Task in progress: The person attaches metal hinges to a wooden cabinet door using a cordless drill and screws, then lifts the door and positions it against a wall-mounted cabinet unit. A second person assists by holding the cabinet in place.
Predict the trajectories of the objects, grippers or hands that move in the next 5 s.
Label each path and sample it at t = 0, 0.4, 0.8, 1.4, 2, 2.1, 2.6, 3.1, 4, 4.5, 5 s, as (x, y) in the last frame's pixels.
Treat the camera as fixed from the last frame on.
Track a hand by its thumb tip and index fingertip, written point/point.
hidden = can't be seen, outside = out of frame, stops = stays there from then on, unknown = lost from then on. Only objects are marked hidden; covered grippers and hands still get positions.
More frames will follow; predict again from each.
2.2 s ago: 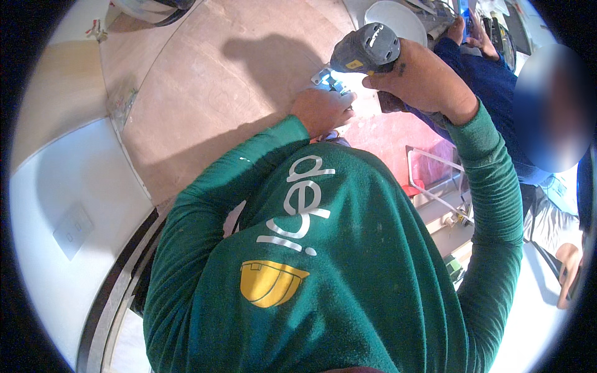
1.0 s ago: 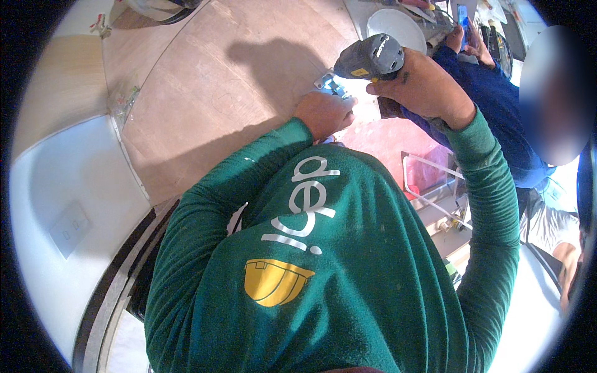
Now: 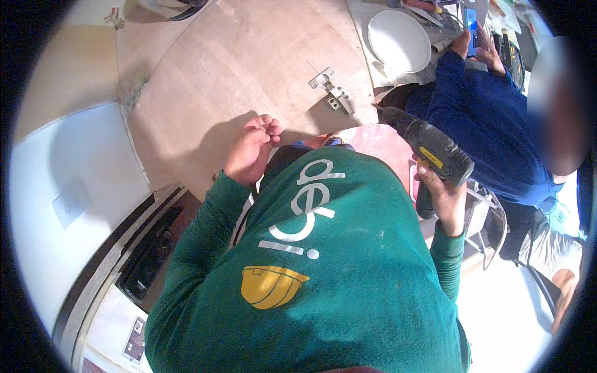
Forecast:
grey and yellow cordless drill: (431, 149) (397, 144) (372, 139) (376, 140) (378, 133) (380, 128) (355, 69) (347, 65) (353, 64) stops
small metal screw: hidden hidden hidden (293, 88) (295, 85) (303, 85) (317, 82) stops
left hand: (272, 127)/(273, 120) (279, 97)/(289, 90) (270, 86)/(288, 73) (280, 75)/(296, 74) (291, 77)/(300, 78) (295, 80)/(302, 81) (306, 86)/(315, 81) stops
right hand: (419, 170)/(426, 148) (381, 171)/(394, 126) (359, 169)/(373, 122) (358, 168)/(375, 114) (361, 160)/(374, 111) (363, 157)/(375, 109) (350, 103)/(353, 81) (341, 96)/(348, 79) (350, 94)/(354, 74) stops

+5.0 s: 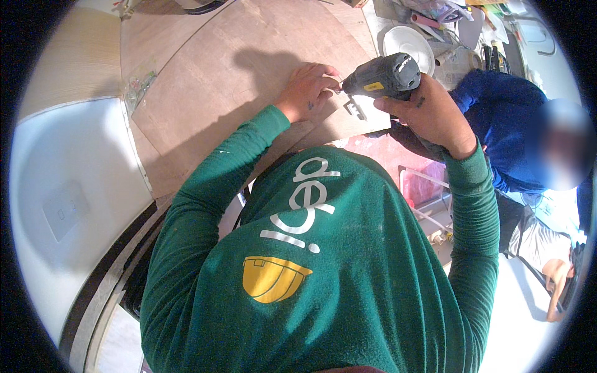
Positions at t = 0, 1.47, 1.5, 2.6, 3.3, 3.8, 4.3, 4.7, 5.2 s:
grey and yellow cordless drill: (384, 77) (396, 92) (396, 92) (392, 85) (399, 87) (403, 75) (401, 74) (395, 74) (408, 74)
left hand: (327, 93)/(333, 90) (416, 90)/(436, 85) (416, 90)/(435, 86) (411, 85)/(426, 81) (403, 82)/(420, 70) (347, 82)/(365, 70) (349, 87)/(365, 69) (353, 80)/(369, 61) (426, 77)/(441, 61)
right hand: (379, 104)/(383, 88) (383, 117)/(383, 101) (383, 118)/(383, 102) (380, 114)/(382, 89) (387, 107)/(387, 82) (401, 99)/(401, 83) (399, 99)/(400, 80) (404, 97)/(400, 72) (411, 94)/(405, 66)

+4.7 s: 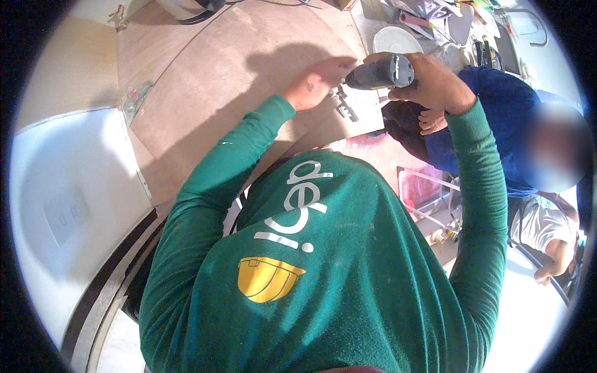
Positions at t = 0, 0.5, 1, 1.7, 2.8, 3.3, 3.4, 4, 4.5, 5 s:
grey and yellow cordless drill: (383, 73) (396, 72) (403, 79) (305, 70) (286, 61) stops
metal cabinet hinge: hidden hidden hidden hidden (219, 108) (220, 111) (222, 110) (210, 120) (207, 122) (209, 105)
small clear plastic bag: (135, 98) (135, 98) (135, 98) (137, 94) (196, 121) (207, 130) (208, 132) (188, 133) (192, 142) (208, 151)
left hand: (344, 81)/(358, 62) (412, 72)/(427, 57) (385, 80)/(381, 42) (139, 101)/(136, 97) (209, 119)/(205, 109) (214, 117)/(210, 113) (213, 115)/(210, 109) (212, 132)/(201, 117) (198, 130)/(195, 131) (220, 130)/(217, 131)
right hand: (393, 94)/(388, 70) (401, 91)/(394, 65) (400, 97)/(382, 63) (334, 63)/(297, 46) (241, 112)/(231, 93) (232, 106)/(229, 91) (235, 103)/(233, 91) (218, 122)/(208, 109) (223, 123)/(215, 113) (219, 116)/(218, 101)

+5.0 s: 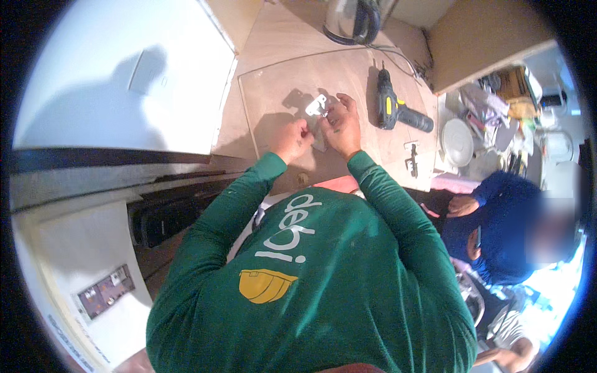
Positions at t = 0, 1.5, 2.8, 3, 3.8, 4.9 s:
metal cabinet hinge: (318, 106) (397, 164) (355, 191) stops
small clear plastic bag: (315, 133) (354, 134) stops
wooden cabinet door: (338, 114) (362, 131) (348, 146) stops
left hand: (309, 132)/(305, 132) (269, 184)/(280, 187) (324, 185)/(319, 177) (343, 187)/(352, 177) stops
right hand: (321, 119)/(326, 108) (399, 165)/(394, 163) (359, 197)/(362, 191) (356, 195)/(364, 187) (355, 194)/(356, 189) (355, 194)/(357, 187)

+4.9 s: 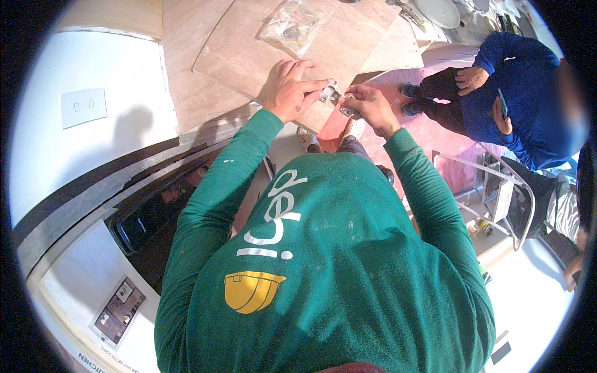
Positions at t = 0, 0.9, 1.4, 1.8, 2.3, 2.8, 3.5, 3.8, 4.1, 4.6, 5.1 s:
small clear plastic bag: (293, 28) (293, 28) (281, 27) (283, 16) (283, 31) (294, 27) stops
small metal screw: hidden hidden hidden hidden hidden (374, 126) hidden hidden hidden (377, 127) (340, 55)
left hand: (320, 93)/(330, 84) (319, 94)/(329, 85) (325, 98)/(330, 83) (327, 101)/(331, 83) (320, 93)/(329, 83) (318, 95)/(325, 84) (323, 96)/(331, 85) (322, 97)/(330, 85) (322, 97)/(327, 85) (323, 95)/(328, 82) (332, 56)/(339, 51)
right hand: (341, 99)/(343, 93) (369, 76)/(370, 74) (291, 27)/(289, 26) (287, 35)/(291, 32) (284, 15)/(285, 12) (376, 119)/(368, 119) (355, 114)/(348, 117) (356, 112)/(348, 117) (356, 112)/(348, 118) (381, 135)/(378, 126) (340, 53)/(342, 35)

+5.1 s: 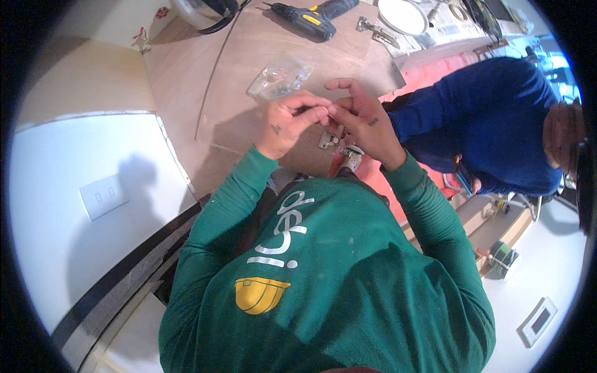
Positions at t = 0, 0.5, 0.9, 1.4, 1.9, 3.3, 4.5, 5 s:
grey and yellow cordless drill: (310, 20) (314, 21) (330, 36) (420, 168) (425, 189) (367, 181) stops
small metal screw: (329, 110) hidden hidden hidden (340, 155) (317, 187) stops
left hand: (323, 112)/(328, 104) (242, 122)/(247, 116) (279, 112)/(282, 106) (308, 140)/(313, 138) (332, 160)/(338, 155) (313, 161)/(314, 158) (313, 159)/(315, 156) (311, 153)/(311, 147)
right hand: (329, 110)/(327, 89) (332, 16)/(313, 4) (340, 19)/(322, 7) (405, 206)/(402, 176) (418, 220)/(412, 190) (374, 200)/(359, 161) (378, 191)/(359, 157) (379, 196)/(367, 176)

